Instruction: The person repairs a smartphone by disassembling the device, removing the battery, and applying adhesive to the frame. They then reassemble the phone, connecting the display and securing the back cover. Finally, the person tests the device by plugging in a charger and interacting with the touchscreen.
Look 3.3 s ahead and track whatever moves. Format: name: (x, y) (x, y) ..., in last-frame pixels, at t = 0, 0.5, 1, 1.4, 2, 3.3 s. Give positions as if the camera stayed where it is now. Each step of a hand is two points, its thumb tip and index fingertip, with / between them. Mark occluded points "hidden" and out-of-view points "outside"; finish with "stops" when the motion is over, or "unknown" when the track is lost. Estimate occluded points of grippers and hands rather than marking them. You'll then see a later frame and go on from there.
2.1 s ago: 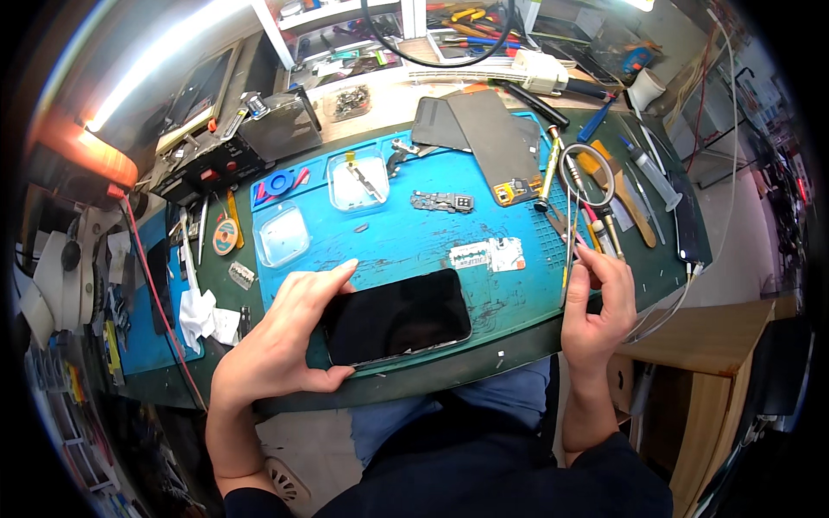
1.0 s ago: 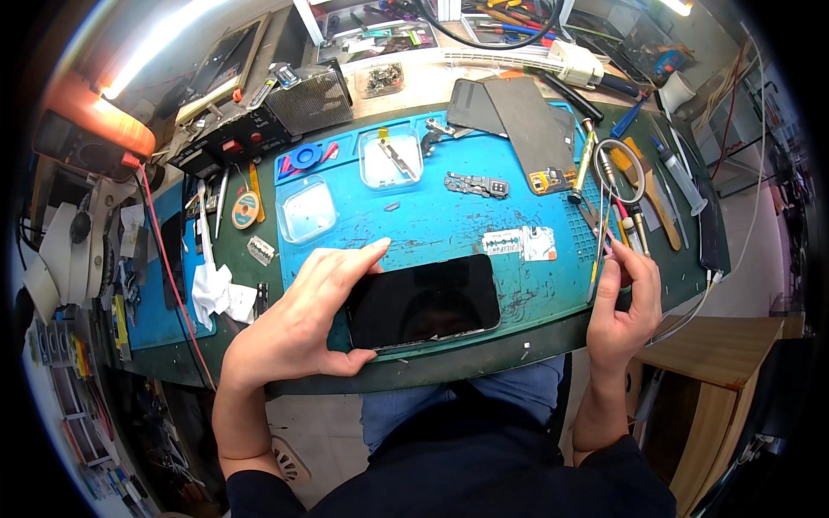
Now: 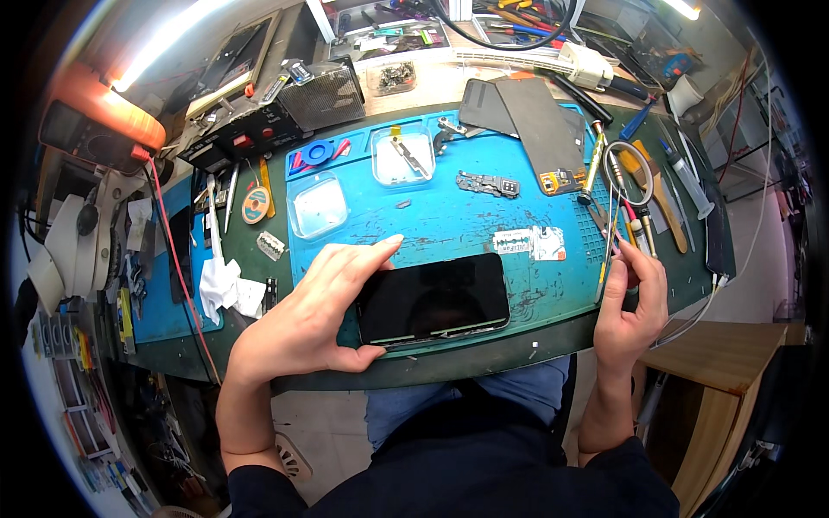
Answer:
dark blue smartphone with notch screen: (718, 243) (718, 243) (718, 243) (718, 243) (718, 243) (706, 217)
left hand: (369, 346)/(400, 238) (367, 345)/(398, 240) (225, 229)/(261, 237) (190, 203)/(272, 170) (168, 230)/(201, 279) (228, 216)/(218, 177)
right hand: (619, 263)/(623, 242) (619, 263)/(624, 243) (625, 264)/(628, 245) (627, 265)/(631, 246) (623, 272)/(625, 258) (690, 229)/(726, 216)

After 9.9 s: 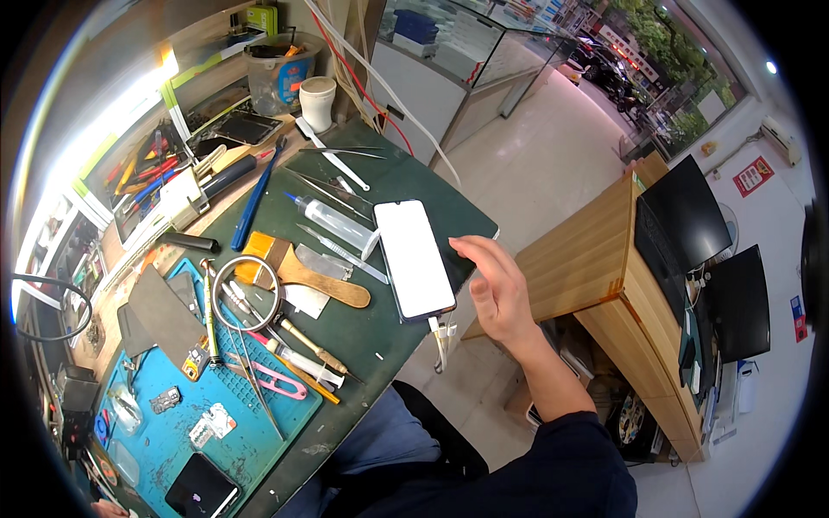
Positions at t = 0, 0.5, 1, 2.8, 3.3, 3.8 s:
right hand: (473, 282)/(458, 245) (469, 298)/(444, 251) (474, 298)/(446, 249) (472, 282)/(447, 241) (471, 334)/(434, 280) (471, 334)/(435, 281)

